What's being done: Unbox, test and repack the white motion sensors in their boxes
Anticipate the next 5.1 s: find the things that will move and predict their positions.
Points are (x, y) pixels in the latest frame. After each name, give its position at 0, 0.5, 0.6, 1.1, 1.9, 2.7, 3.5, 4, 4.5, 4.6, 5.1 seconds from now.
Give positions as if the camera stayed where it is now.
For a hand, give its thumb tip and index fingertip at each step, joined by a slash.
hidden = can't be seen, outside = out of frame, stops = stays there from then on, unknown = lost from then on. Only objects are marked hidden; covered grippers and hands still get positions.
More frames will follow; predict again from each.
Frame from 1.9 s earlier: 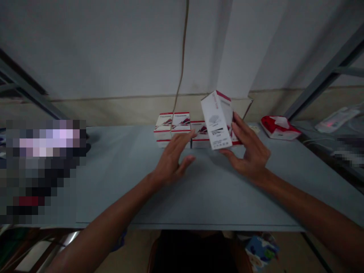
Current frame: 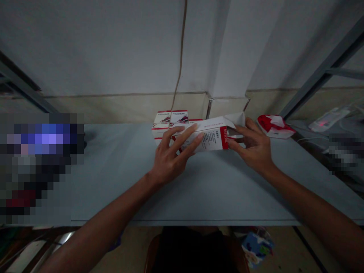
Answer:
white and red sensor box: (206, 136) (200, 132) (194, 127) (188, 129) (183, 130) (192, 145) (187, 138) (183, 137) (188, 141) stops
white mounting bracket plate: hidden (249, 117) (245, 119) (205, 166) (205, 166) (205, 166) (205, 166) (205, 166) (205, 166) (205, 166) (212, 168)
left hand: (191, 149)/(204, 137) (188, 149)/(193, 130) (185, 145)/(182, 123) (177, 143)/(161, 120) (183, 145)/(163, 122) (183, 157)/(190, 130) (183, 152)/(181, 127) (180, 151)/(176, 125) (182, 154)/(182, 127) stops
right hand: (225, 141)/(225, 126) (242, 126)/(250, 116) (237, 127)/(244, 118) (208, 158)/(205, 154) (221, 153)/(213, 144) (214, 161)/(207, 153) (230, 136)/(231, 136) (217, 152)/(215, 149) (229, 145)/(225, 139) (226, 146)/(220, 145) (210, 178)/(208, 171)

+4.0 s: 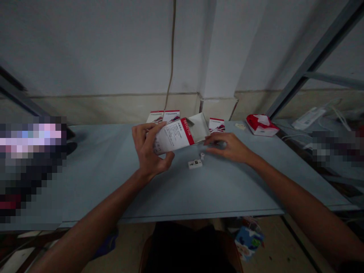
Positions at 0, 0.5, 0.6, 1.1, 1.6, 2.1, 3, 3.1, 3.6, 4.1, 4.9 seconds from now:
white and red sensor box: (173, 136) (179, 139) (177, 140) (178, 139) (181, 144) (187, 146) (180, 147) (167, 146) (173, 149) (174, 150) (175, 152)
white motion sensor: hidden hidden hidden hidden hidden hidden (206, 141) (206, 136) (219, 129) (205, 142) (229, 127)
clear plastic bag: hidden hidden hidden hidden hidden hidden (207, 141) (205, 137) (217, 130) (203, 143) (185, 171)
white mounting bracket plate: (195, 164) (195, 164) (195, 164) (202, 166) (210, 172) stops
left hand: (171, 149)/(167, 124) (173, 153)/(172, 127) (173, 153)/(172, 127) (173, 152)/(172, 126) (175, 155)/(179, 130) (178, 158)/(185, 134) (174, 160)/(182, 140) (163, 162)/(169, 144) (163, 158)/(172, 147) (189, 141)/(187, 159) (167, 158)/(159, 173)
right hand: (207, 150)/(205, 147) (218, 143)/(214, 138) (215, 145)/(210, 144) (200, 175)/(200, 169) (213, 140)/(207, 134) (203, 146)/(202, 148) (213, 133)/(215, 139) (223, 125)/(222, 131) (235, 122)/(231, 123) (223, 130)/(220, 129) (237, 119)/(230, 122)

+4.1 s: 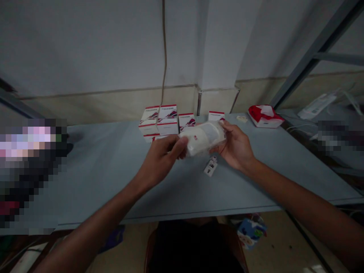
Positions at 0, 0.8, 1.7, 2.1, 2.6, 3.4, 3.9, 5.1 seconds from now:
white motion sensor: (204, 138) (230, 121) (198, 125) (193, 127) (172, 121) (164, 131) (164, 129) (171, 127)
clear plastic bag: (202, 140) (182, 170) (176, 174) stops
left hand: (185, 139)/(184, 157) (162, 158)/(156, 173) (189, 142)/(187, 115) (179, 145)/(173, 120) (162, 142)/(151, 113) (147, 161)/(141, 124) (137, 119)/(143, 108) (153, 118)/(163, 114)
right hand: (223, 125)/(219, 124) (238, 112)/(231, 115) (223, 124)/(215, 122) (232, 122)/(231, 135) unknown

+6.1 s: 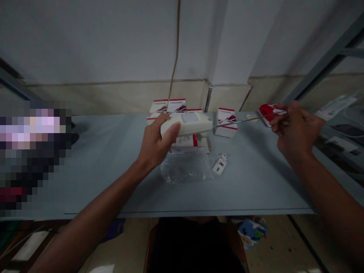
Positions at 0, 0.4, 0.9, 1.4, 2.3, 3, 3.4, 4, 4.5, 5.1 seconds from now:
white motion sensor: (188, 124) (181, 122) (191, 127) (202, 138) (233, 136) (232, 144) (226, 149) (223, 155) (214, 147) (213, 141)
clear plastic bag: (187, 168) (187, 168) (187, 168) (187, 168) (189, 176) (185, 176) (187, 181) (188, 174) (199, 155) (203, 149)
left hand: (179, 122)/(176, 134) (172, 124)/(171, 119) (193, 143)/(178, 120) (205, 160)/(192, 126) (199, 164)/(209, 168) (204, 158)/(205, 160) (206, 159)/(208, 160) (206, 157)/(206, 157) (206, 155)/(204, 139) (212, 161)/(205, 129)
right hand: (294, 102)/(277, 109) (285, 100)/(268, 111) (252, 103)/(235, 109) (234, 114)/(215, 131) (241, 118)/(234, 123) (238, 123)/(229, 128) (231, 128)/(223, 134) (223, 133)/(217, 141) (224, 132)/(215, 138) (228, 150)/(225, 118)

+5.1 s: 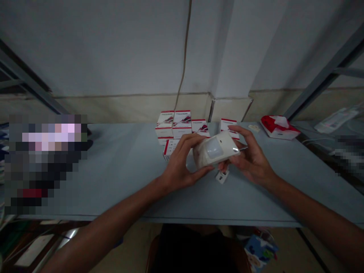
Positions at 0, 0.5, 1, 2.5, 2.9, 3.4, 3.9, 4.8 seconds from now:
white motion sensor: (216, 150) (210, 157) (208, 154) (210, 161) (207, 164) (211, 170) (211, 168) (217, 169)
clear plastic bag: (206, 157) (205, 165) (204, 173) (212, 176) (207, 175) (211, 177) (212, 172) (219, 175)
left hand: (214, 169)/(208, 140) (219, 176)/(209, 143) (216, 172)/(208, 138) (217, 177)/(215, 150) (219, 178)/(213, 155) (217, 171)/(214, 159) (222, 188)/(223, 164) (217, 174)/(219, 160)
right hand: (229, 159)/(226, 130) (212, 179)/(214, 139) (219, 169)/(229, 149) (220, 168)/(218, 172) (220, 169)/(221, 171) (220, 166)/(219, 168) (223, 163)/(217, 167) (224, 164)/(225, 166)

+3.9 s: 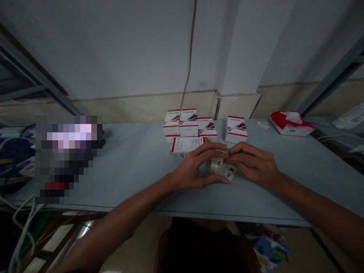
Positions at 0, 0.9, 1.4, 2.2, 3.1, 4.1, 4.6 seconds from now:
white and red sensor box: (188, 146) (188, 146) (188, 146) (188, 146) (188, 146) (188, 146) (196, 146)
white motion sensor: (218, 165) (225, 165) (220, 154) (218, 158) (222, 145) (232, 157) (243, 134)
clear plastic bag: (219, 168) (226, 171) (220, 159) (218, 161) (221, 147) (232, 154) (242, 136)
left hand: (229, 184)/(231, 160) (224, 170)/(227, 156) (218, 159)/(219, 144) (215, 161)/(219, 158) (212, 146)/(210, 144) (231, 124)/(232, 123) (210, 156)/(211, 156)
right hand: (230, 159)/(224, 164) (231, 161)/(233, 162) (227, 158)/(229, 157) (228, 158)/(234, 164) (229, 138)/(235, 138) (241, 149)/(231, 153) (256, 132)/(246, 134)

